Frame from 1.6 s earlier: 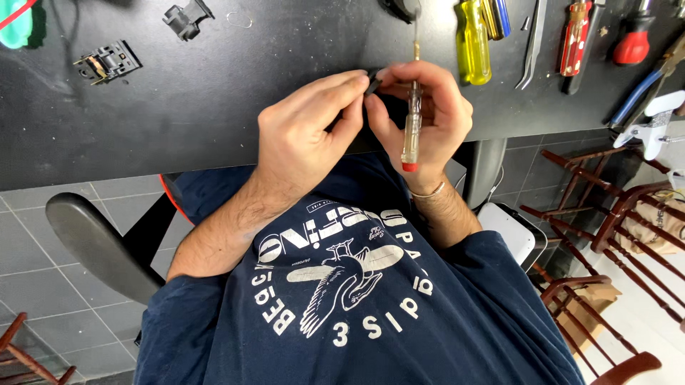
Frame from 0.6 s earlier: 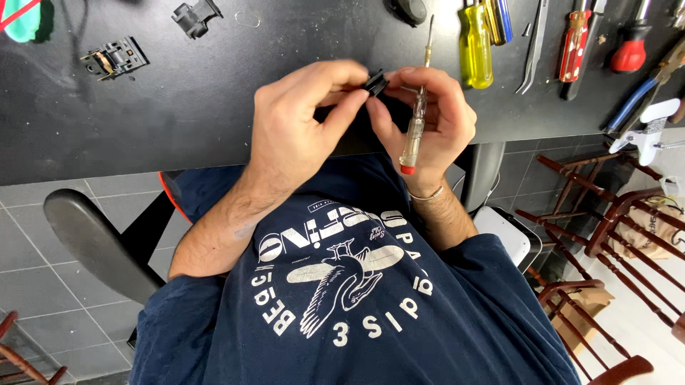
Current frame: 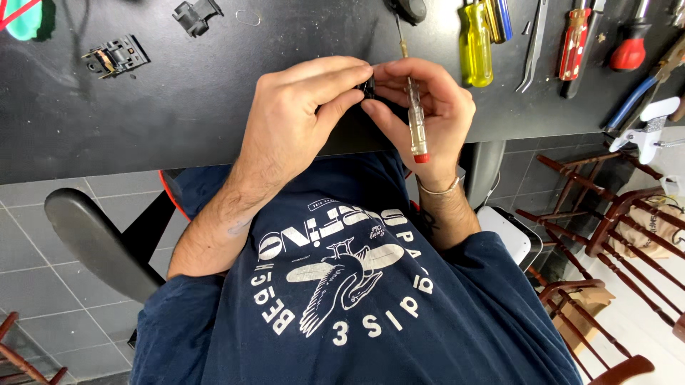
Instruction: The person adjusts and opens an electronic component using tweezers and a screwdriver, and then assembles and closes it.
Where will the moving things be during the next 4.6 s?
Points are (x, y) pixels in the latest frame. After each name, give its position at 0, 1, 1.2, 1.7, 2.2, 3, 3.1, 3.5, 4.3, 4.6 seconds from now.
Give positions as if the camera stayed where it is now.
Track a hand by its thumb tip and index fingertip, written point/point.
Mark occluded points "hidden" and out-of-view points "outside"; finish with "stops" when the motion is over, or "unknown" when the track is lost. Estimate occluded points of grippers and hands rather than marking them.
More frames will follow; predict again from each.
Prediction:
black plastic switch lever: (369, 84) (374, 76) (371, 75) (373, 75) (374, 72) stops
left hand: (363, 90)/(371, 72) (354, 76)/(362, 91) (353, 75)/(360, 87) (354, 72)/(361, 82) (350, 74)/(360, 85) (357, 74)/(360, 84) (358, 78)/(360, 85) (356, 72)/(361, 77) (352, 70)/(355, 81) (344, 70)/(355, 79)
right hand: (363, 104)/(390, 72) (364, 95)/(396, 63) (361, 93)/(394, 63) (362, 91)/(396, 66) (364, 87)/(399, 68) (371, 84)/(405, 74) (370, 84)/(404, 74) (363, 84)/(403, 64) (364, 84)/(398, 63) (364, 87)/(396, 65)

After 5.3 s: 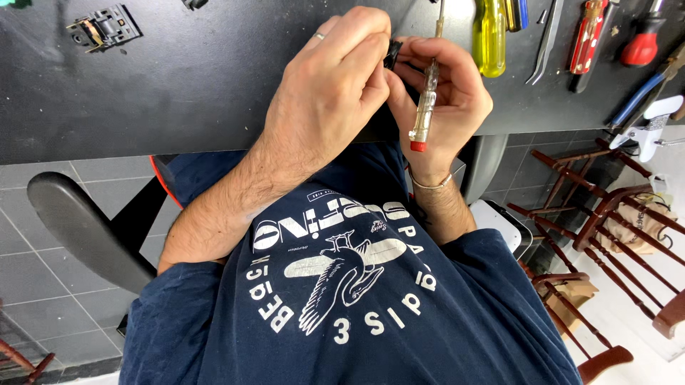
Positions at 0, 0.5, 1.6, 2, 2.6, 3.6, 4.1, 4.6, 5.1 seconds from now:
black plastic switch lever: (392, 53) (393, 55) (400, 52) (397, 55) (393, 53) (406, 52) (402, 53) (405, 54) (405, 49)
left hand: (354, 56)/(370, 67) (358, 58)/(375, 63) (364, 57)/(377, 64) (372, 50)/(381, 67) (358, 57)/(374, 68) (384, 53)/(388, 63) (373, 53)/(382, 67) (380, 54)/(393, 64) (391, 43)/(399, 51)
right hand: (378, 76)/(414, 49) (378, 72)/(418, 50) (383, 66)/(421, 50) (380, 71)/(418, 49) (376, 67)/(412, 60) (388, 63)/(432, 55) (386, 58)/(424, 56) (389, 56)/(423, 56) (389, 69)/(424, 49)

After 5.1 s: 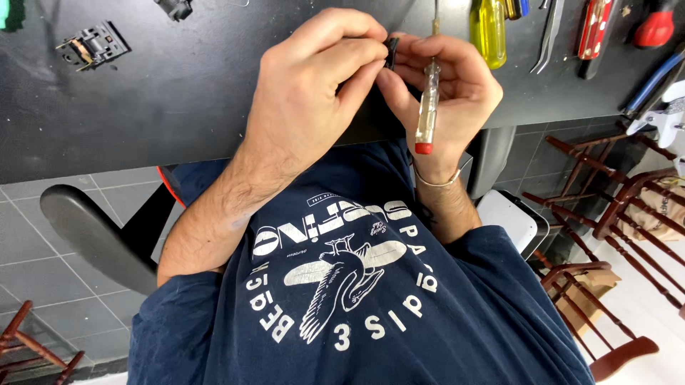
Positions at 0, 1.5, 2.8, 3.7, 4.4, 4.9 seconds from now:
clear tester screwdriver with red cap: (431, 78) (415, 80) (454, 83) (440, 46) outside outside
black plastic switch lever: (391, 52) (379, 56) (412, 86) (313, 66) (369, 104) (402, 68)
left hand: (374, 48)/(383, 56) (370, 53)/(380, 40) (407, 86)/(433, 39) (315, 82)/(294, 9) (374, 111)/(362, 58) (353, 69)/(325, 11)
right hand: (376, 73)/(412, 50) (364, 72)/(401, 54) (429, 96)/(435, 61) (447, 58)/(440, 27) (384, 102)/(366, 89) (405, 75)/(422, 68)

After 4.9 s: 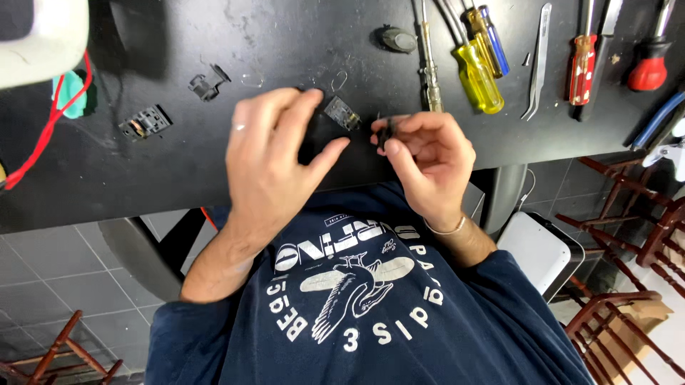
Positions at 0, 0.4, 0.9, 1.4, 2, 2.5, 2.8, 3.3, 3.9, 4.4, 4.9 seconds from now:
black plastic switch lever: (385, 133) (422, 118) (431, 138) (434, 139) (404, 144) (394, 145) (385, 133) (383, 137) (381, 125) stops
small metal spring clip: (339, 80) (339, 80) (338, 87) (337, 93) (325, 94) (326, 93) (321, 97) (325, 98) (322, 99) (334, 134) (348, 154)
left hand: (344, 133)/(316, 97) (366, 149)/(341, 112) (338, 82)/(346, 81) (328, 88)/(326, 94) (316, 99)/(315, 99) (311, 87)/(306, 101) (302, 101)/(306, 95) (318, 99)/(311, 117) (299, 87)/(302, 106) (322, 135)/(319, 105) (349, 154)/(338, 156)
right hand: (388, 138)/(402, 132) (424, 117)/(434, 117) (448, 126)/(442, 123) (448, 131)/(444, 125) (410, 138)/(417, 139) (394, 139)/(411, 136) (385, 133)/(402, 125) (382, 136)/(404, 127) (381, 114)/(387, 122) (340, 134)/(341, 147) (358, 145)/(351, 155)

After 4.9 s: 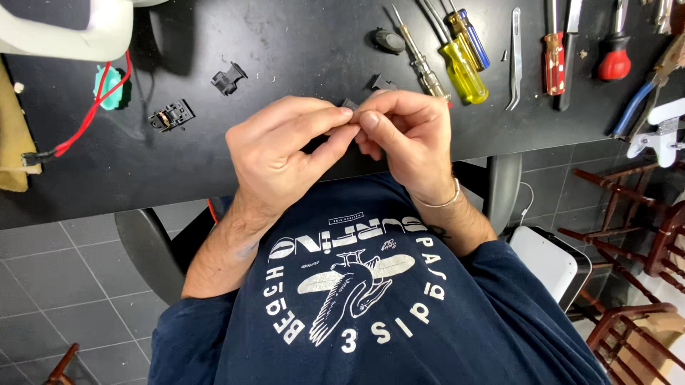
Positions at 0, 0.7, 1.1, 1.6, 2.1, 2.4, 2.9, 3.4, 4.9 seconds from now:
black plastic switch lever: (381, 83) (381, 83) (381, 83) (381, 83) (383, 80) (380, 104) (369, 126) (378, 122) (372, 99)
small metal spring clip: (354, 119) (359, 121) (360, 119) (341, 121) (332, 135) (336, 133) (337, 124) hidden hidden
left hand: (355, 116)/(346, 115) (360, 127)/(353, 124) (358, 124)/(349, 113) (338, 123)/(334, 121) (329, 139)/(323, 149) (333, 136)/(327, 147) (336, 130)/(325, 143) (344, 112)/(353, 95) (347, 115)/(343, 89)
right hand: (362, 110)/(356, 124) (367, 120)/(361, 131) (369, 120)/(362, 127) (403, 106)/(405, 103) (386, 93)/(390, 97) (379, 119)/(396, 103) (369, 141)/(387, 135) (376, 138)/(394, 135) (371, 120)/(386, 122)

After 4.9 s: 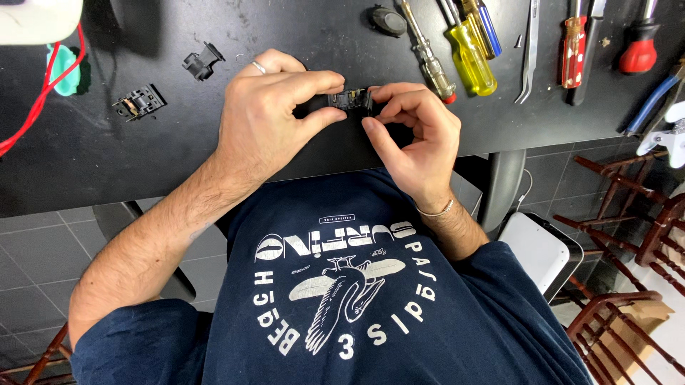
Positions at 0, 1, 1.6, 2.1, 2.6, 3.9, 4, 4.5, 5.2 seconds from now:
black plastic switch lever: (368, 99) (332, 105) (331, 103) (334, 102) (334, 100) (342, 104) (342, 104) (343, 103) (347, 96)
black switch base with metal contacts: (347, 99) (317, 107) (317, 106) (322, 104) (322, 102) (334, 107) (335, 107) (337, 106) (341, 103)
left hand: (342, 109)/(338, 81) (336, 106)/(323, 41) (339, 107)/(322, 41) (330, 105)/(330, 46) (323, 106)/(336, 51) (339, 97)/(344, 94) (341, 97)/(344, 94) (340, 100)/(346, 93) (340, 106)/(347, 88)
right hand: (368, 117)/(385, 120) (337, 106)/(338, 108) (343, 106)/(335, 106) (349, 102)/(341, 102) (351, 102)/(341, 98) (351, 99)/(350, 106) stops

